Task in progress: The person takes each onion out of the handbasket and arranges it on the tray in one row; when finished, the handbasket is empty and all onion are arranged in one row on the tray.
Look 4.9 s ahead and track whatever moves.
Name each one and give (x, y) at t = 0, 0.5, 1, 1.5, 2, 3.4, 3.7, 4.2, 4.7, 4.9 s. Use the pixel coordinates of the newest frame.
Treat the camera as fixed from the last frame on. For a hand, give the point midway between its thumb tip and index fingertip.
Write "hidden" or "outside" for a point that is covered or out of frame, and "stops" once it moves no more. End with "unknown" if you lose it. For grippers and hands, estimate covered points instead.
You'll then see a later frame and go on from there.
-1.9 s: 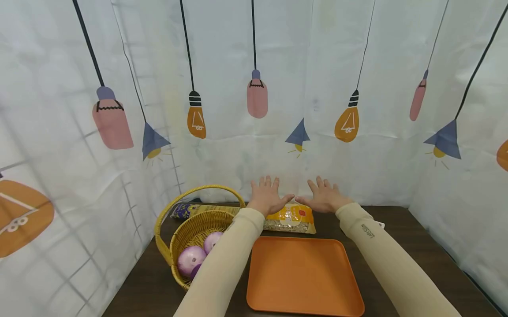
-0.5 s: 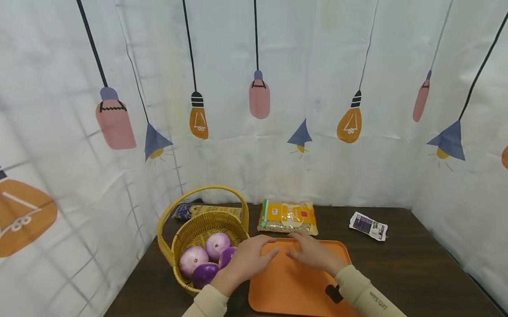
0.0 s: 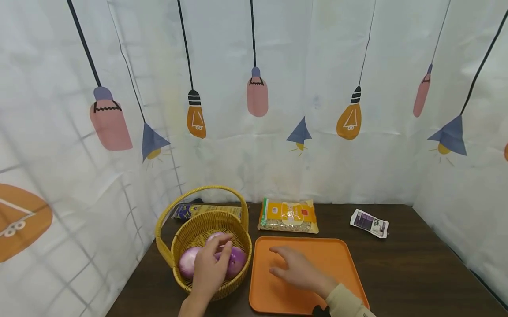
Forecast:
purple and white onion: (201, 276) (201, 276) (201, 276) (201, 276) (205, 277) (217, 264) (228, 253) (249, 249) (266, 244) (268, 245)
left hand: (223, 242) (152, 250) (155, 245) (161, 252) stops
right hand: (262, 262) (245, 258) (222, 258) (201, 268) (195, 278) (204, 265) (218, 255) (239, 249) (256, 245) (259, 246)

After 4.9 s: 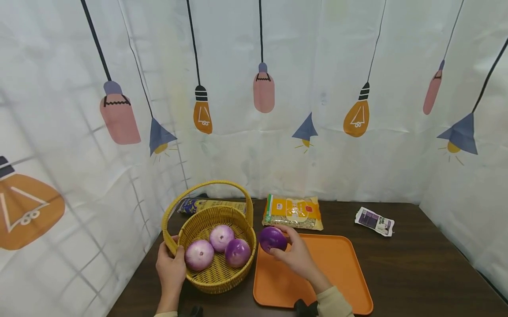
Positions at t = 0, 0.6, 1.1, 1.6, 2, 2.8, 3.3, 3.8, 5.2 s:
purple and white onion: (273, 240) (275, 248) (274, 250) (271, 251) stops
right hand: (264, 241) (266, 250) (262, 247) (262, 246) (261, 253) (262, 256) (263, 256) (267, 246) (219, 245)

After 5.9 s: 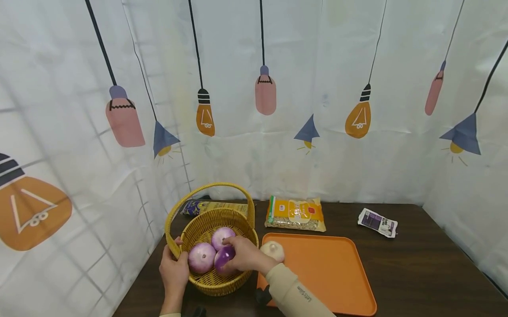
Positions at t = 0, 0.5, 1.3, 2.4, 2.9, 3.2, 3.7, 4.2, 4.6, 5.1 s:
purple and white onion: (227, 261) (222, 266) (221, 260) (261, 244) (283, 241) (292, 245) (301, 245) (304, 251) stops
right hand: (214, 259) (211, 264) (210, 258) (254, 245) (274, 243) (283, 247) (290, 244) (292, 247) (293, 247) (292, 254)

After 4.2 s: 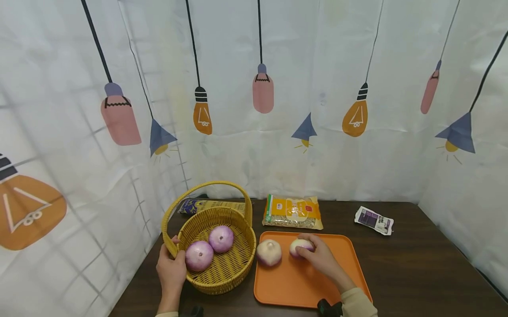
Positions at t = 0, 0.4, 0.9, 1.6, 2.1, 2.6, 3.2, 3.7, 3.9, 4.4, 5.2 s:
right hand: (290, 245) (290, 245) (289, 252) (290, 256) (289, 255) (289, 255) (292, 255) (294, 240) (285, 241) (257, 254) (216, 254)

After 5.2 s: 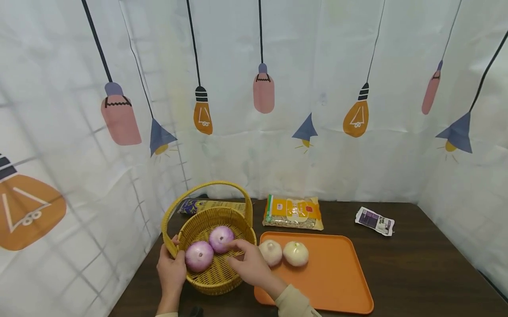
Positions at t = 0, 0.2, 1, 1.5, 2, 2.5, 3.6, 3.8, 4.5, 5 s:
violet and pale pink onion: (199, 256) (199, 256) (199, 256) (200, 264) (200, 265) (200, 266) (221, 254) (227, 252) (247, 246) (269, 245)
right hand: (216, 255) (210, 255) (197, 252) (191, 261) (188, 267) (188, 269) (211, 256) (216, 251) (237, 247) (259, 246)

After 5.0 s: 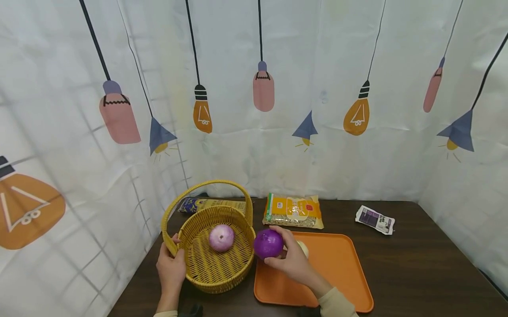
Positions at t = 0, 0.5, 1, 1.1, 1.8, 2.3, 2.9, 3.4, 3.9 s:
violet and pale pink onion: (268, 244) (284, 245) (300, 241) (303, 241) (322, 243) (328, 250) (325, 253) stops
right hand: (259, 245) (277, 246) (293, 244) (297, 244) (317, 244) (321, 252) (319, 255) stops

